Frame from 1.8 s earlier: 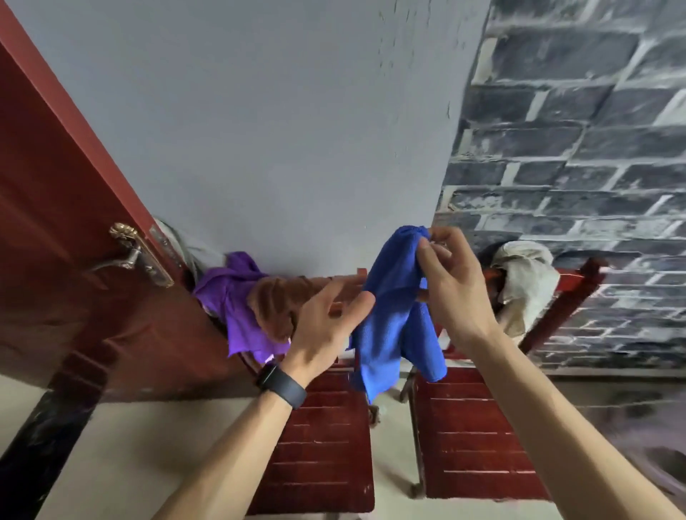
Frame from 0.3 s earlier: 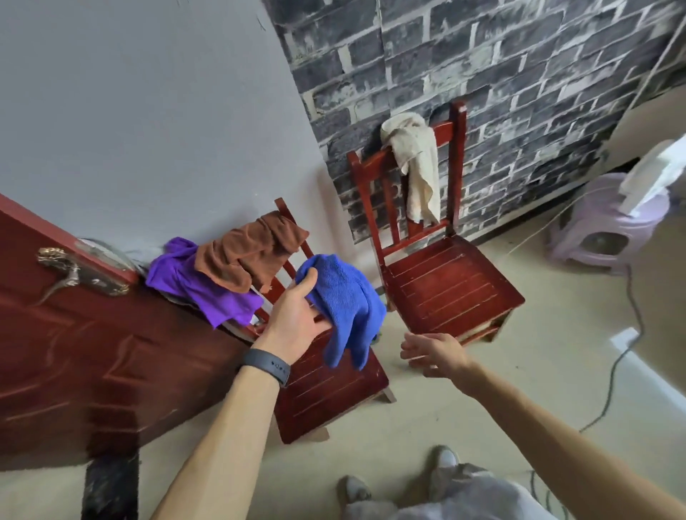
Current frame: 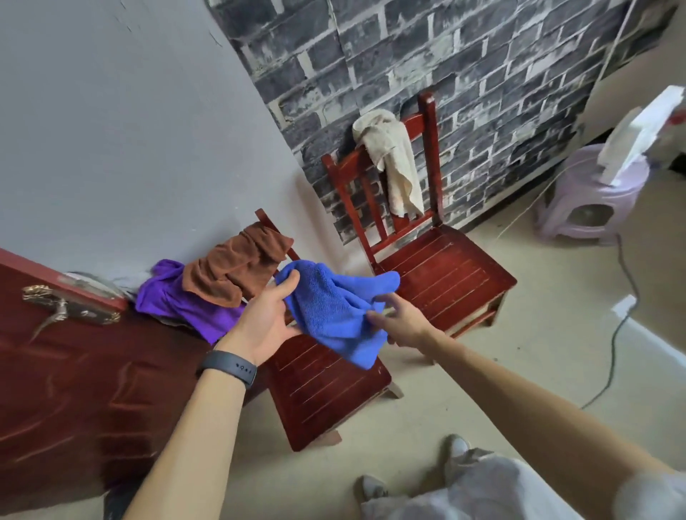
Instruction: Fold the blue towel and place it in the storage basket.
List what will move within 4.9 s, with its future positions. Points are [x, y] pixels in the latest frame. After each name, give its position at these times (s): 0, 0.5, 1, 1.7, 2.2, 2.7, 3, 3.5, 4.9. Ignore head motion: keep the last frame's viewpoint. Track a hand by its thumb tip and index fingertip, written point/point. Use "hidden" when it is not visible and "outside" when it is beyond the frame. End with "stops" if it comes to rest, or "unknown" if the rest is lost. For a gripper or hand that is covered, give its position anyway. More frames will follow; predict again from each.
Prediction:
blue towel: [336, 309] [333, 324] [334, 340] [328, 336] [324, 341] [325, 326] [318, 302] [293, 305] [304, 397]
left hand: [299, 273]/[312, 269] [304, 270]/[326, 269] [273, 297]/[285, 302] [261, 334]/[259, 302] [262, 364]/[258, 316] [247, 333]/[242, 325] [228, 321]/[220, 309] [201, 332]/[193, 314] [233, 409]/[238, 405]
right hand: [367, 313]/[374, 302] [362, 318]/[355, 341] [387, 314]/[408, 325] [397, 323]/[409, 329] [390, 305]/[394, 317] [374, 240]/[387, 246] [369, 224]/[379, 223] [357, 232]/[348, 215] [349, 334]/[344, 332]

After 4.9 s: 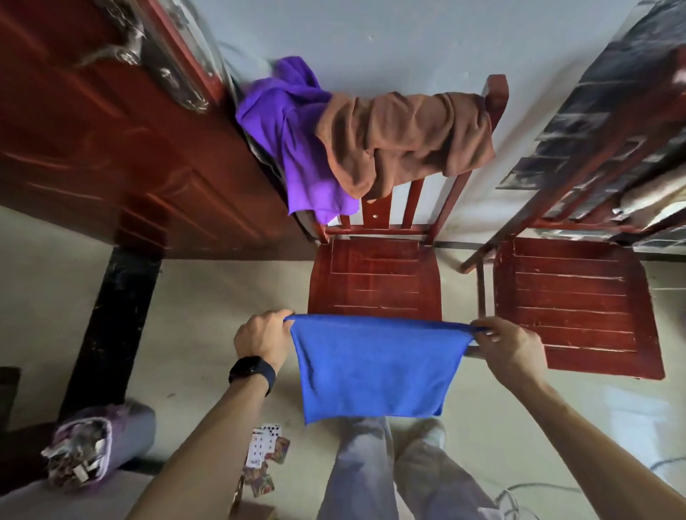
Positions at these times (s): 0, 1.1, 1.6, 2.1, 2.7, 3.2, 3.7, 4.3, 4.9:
blue towel: [375, 367] [379, 290] [380, 291] [381, 290] [387, 317] [432, 418] [442, 422] [420, 397] [369, 253]
left hand: [286, 318]/[292, 313] [320, 328]/[316, 333] [323, 333]/[318, 337] [325, 334]/[321, 343] [314, 319]/[310, 316] [337, 379]/[332, 371] [313, 361]/[317, 355] [291, 340]/[287, 333] [267, 242]/[266, 237]
right hand: [474, 336]/[468, 327] [427, 343]/[435, 346] [434, 349]/[438, 354] [431, 351]/[438, 354] [480, 353]/[480, 353] [562, 440]/[558, 421] [621, 453]/[612, 436] [563, 387]/[560, 385] [492, 248]/[495, 242]

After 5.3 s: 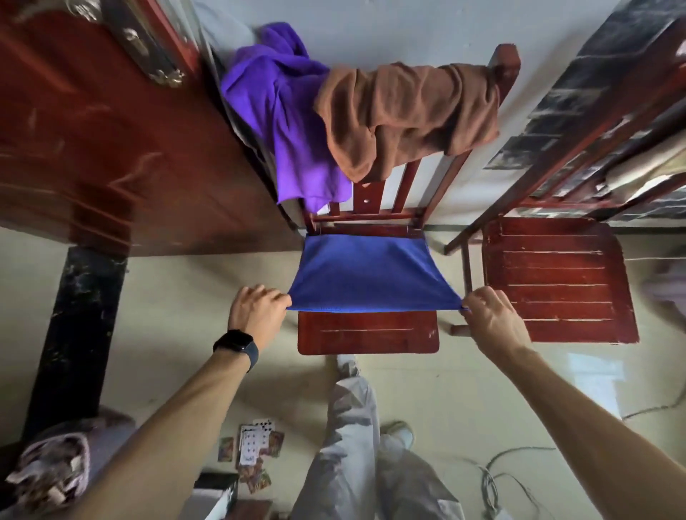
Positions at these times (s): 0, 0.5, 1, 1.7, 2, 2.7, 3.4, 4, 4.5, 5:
blue towel: [371, 277] [366, 322] [366, 311] [367, 311] [367, 310] [383, 289] [386, 281] [385, 330] [383, 322] [383, 306]
left hand: [274, 319]/[277, 315] [300, 348]/[299, 344] [308, 288]/[306, 285] [306, 287]/[304, 278] [342, 311]/[335, 291] [367, 267]/[378, 244] [367, 336]/[360, 342] [350, 377]/[347, 378] [359, 357]/[354, 356] [355, 279]/[351, 289]
right hand: [468, 316]/[472, 309] [440, 355]/[440, 353] [428, 290]/[428, 289] [428, 284]/[432, 281] [391, 310]/[399, 295] [398, 336]/[420, 323] [417, 332]/[424, 333] [414, 384]/[424, 388] [412, 364]/[412, 354] [413, 282]/[414, 291]

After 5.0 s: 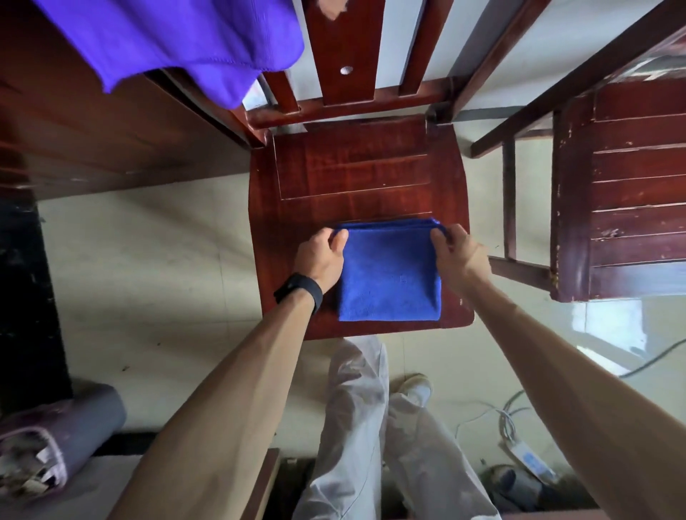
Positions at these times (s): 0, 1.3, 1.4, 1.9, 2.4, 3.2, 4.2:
blue towel: [390, 270] [388, 268] [388, 269] [390, 268] [453, 326] hidden hidden
left hand: [342, 229]/[337, 246] [351, 268]/[329, 236] [342, 266]/[326, 247] [354, 269]/[349, 264] [398, 305]/[409, 277] unknown
right hand: [438, 228]/[439, 240] [423, 262]/[453, 240] [432, 263]/[445, 250] [428, 270]/[433, 264] [511, 335]/[509, 297] unknown

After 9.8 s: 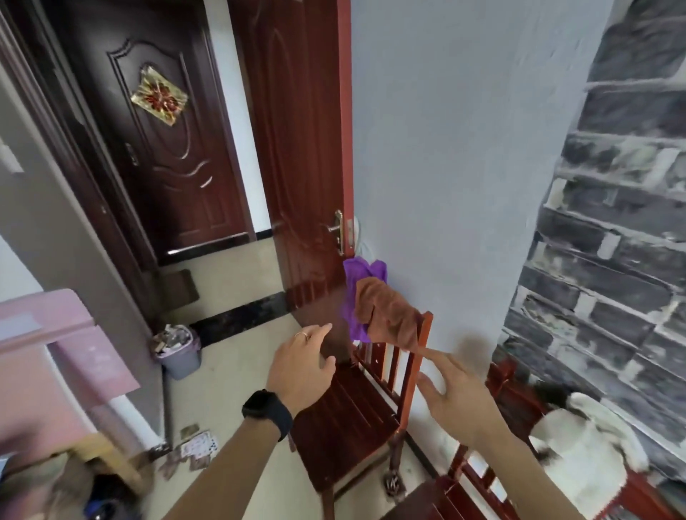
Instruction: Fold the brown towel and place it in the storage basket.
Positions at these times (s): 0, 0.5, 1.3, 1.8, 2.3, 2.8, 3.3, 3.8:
brown towel: [386, 314] [376, 299] [393, 301] [340, 388] [332, 369] [294, 347] [292, 332] [310, 350]
left hand: [332, 352]/[329, 320] [338, 289]/[346, 271] [347, 288]/[367, 273] [333, 346]/[346, 349] [317, 311]/[311, 315] [307, 290]/[312, 292] [269, 305]/[288, 312] [311, 296]/[312, 300]
right hand: [419, 373]/[413, 348] [378, 292]/[391, 289] [390, 293]/[395, 287] [352, 356]/[353, 357] [336, 382]/[339, 380] [306, 335]/[328, 332] [306, 297]/[311, 300] [318, 335]/[323, 315]

